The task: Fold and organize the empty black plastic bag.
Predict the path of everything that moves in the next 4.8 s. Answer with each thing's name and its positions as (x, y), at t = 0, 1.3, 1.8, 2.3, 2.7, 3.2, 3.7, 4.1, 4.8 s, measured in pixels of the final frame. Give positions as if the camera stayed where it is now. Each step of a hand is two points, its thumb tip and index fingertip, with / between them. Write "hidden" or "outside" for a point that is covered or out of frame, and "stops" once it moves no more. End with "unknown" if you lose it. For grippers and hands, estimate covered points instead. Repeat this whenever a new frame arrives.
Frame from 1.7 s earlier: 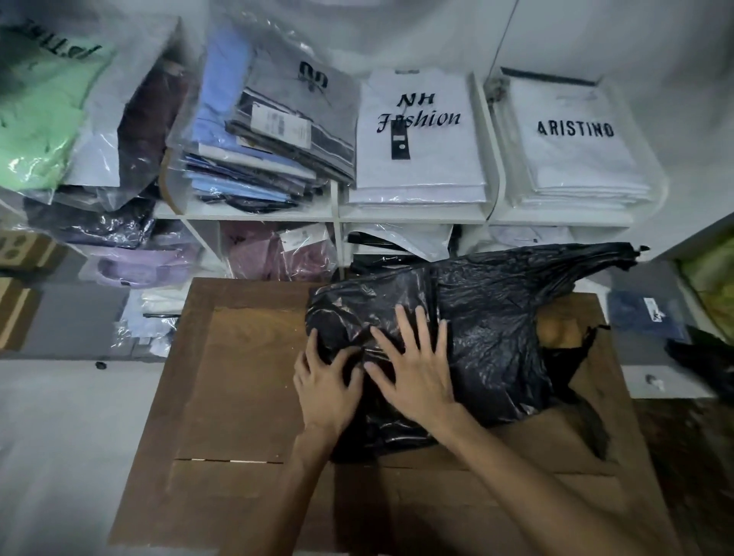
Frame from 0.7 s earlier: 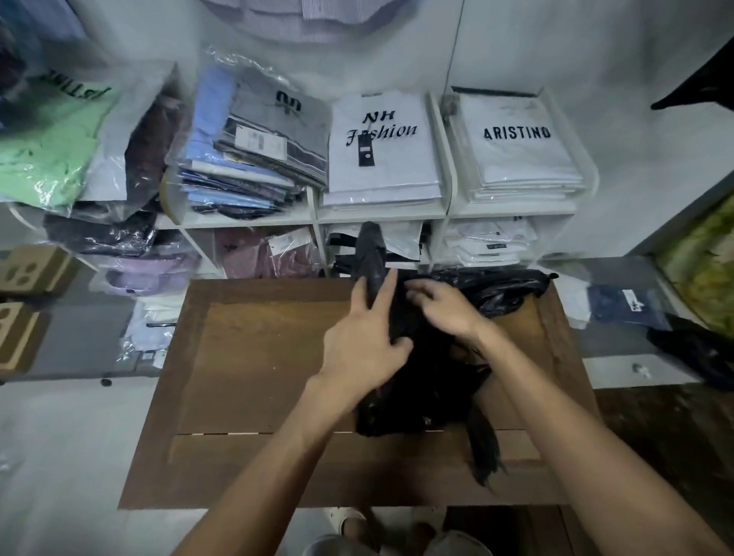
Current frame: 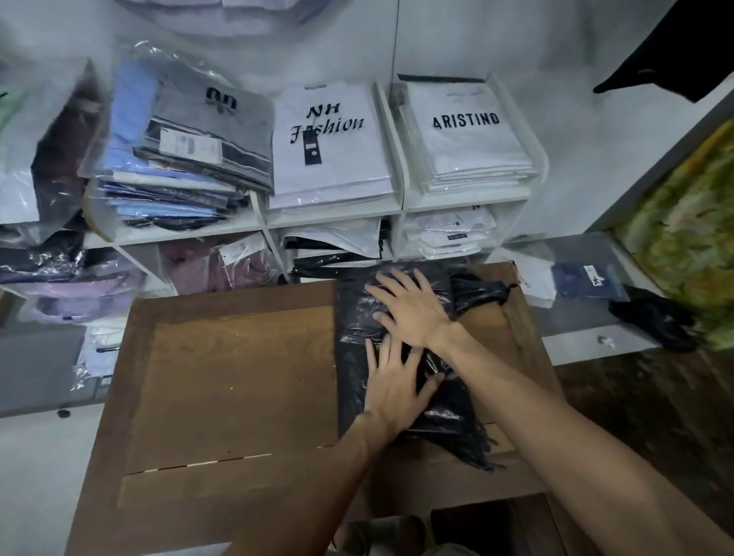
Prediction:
left hand: (438, 372)/(422, 340) (449, 386)/(417, 341) (457, 411)/(433, 348) (454, 407)/(431, 346) (454, 403)/(433, 345) (456, 404)/(436, 346) (446, 364)/(436, 338) (443, 356)/(436, 316) (440, 404)/(439, 353)
right hand: (376, 311)/(368, 283) (437, 280)/(435, 279) (380, 250)/(383, 262) (349, 294)/(355, 286) (339, 285)/(345, 291) (440, 283)/(438, 287) (427, 270)/(430, 278) (425, 276)/(439, 267) (418, 306)/(419, 290)

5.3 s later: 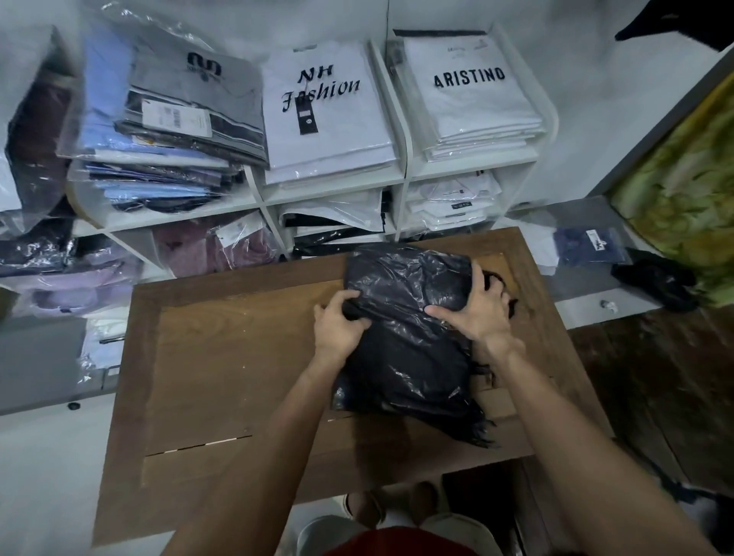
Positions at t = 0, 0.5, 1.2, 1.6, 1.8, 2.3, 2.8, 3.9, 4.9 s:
black plastic bag: (409, 335) (398, 350) (389, 322) (372, 224) (365, 303) (360, 346) (361, 324) (363, 328) (367, 320)
left hand: (371, 324)/(362, 297) (344, 366)/(353, 305) (338, 345)/(331, 275) (328, 277)/(290, 239) (332, 347)/(312, 309) (324, 379)/(323, 351) (321, 307)/(324, 320) (355, 318)/(342, 293) (366, 322)/(336, 293)
right hand: (426, 309)/(475, 266) (427, 309)/(464, 310) (437, 329)/(422, 310) (425, 251)/(426, 237) (420, 322)/(408, 293) (412, 356)/(398, 342) (411, 287)/(409, 307) (369, 305)/(367, 281) (384, 297)/(411, 281)

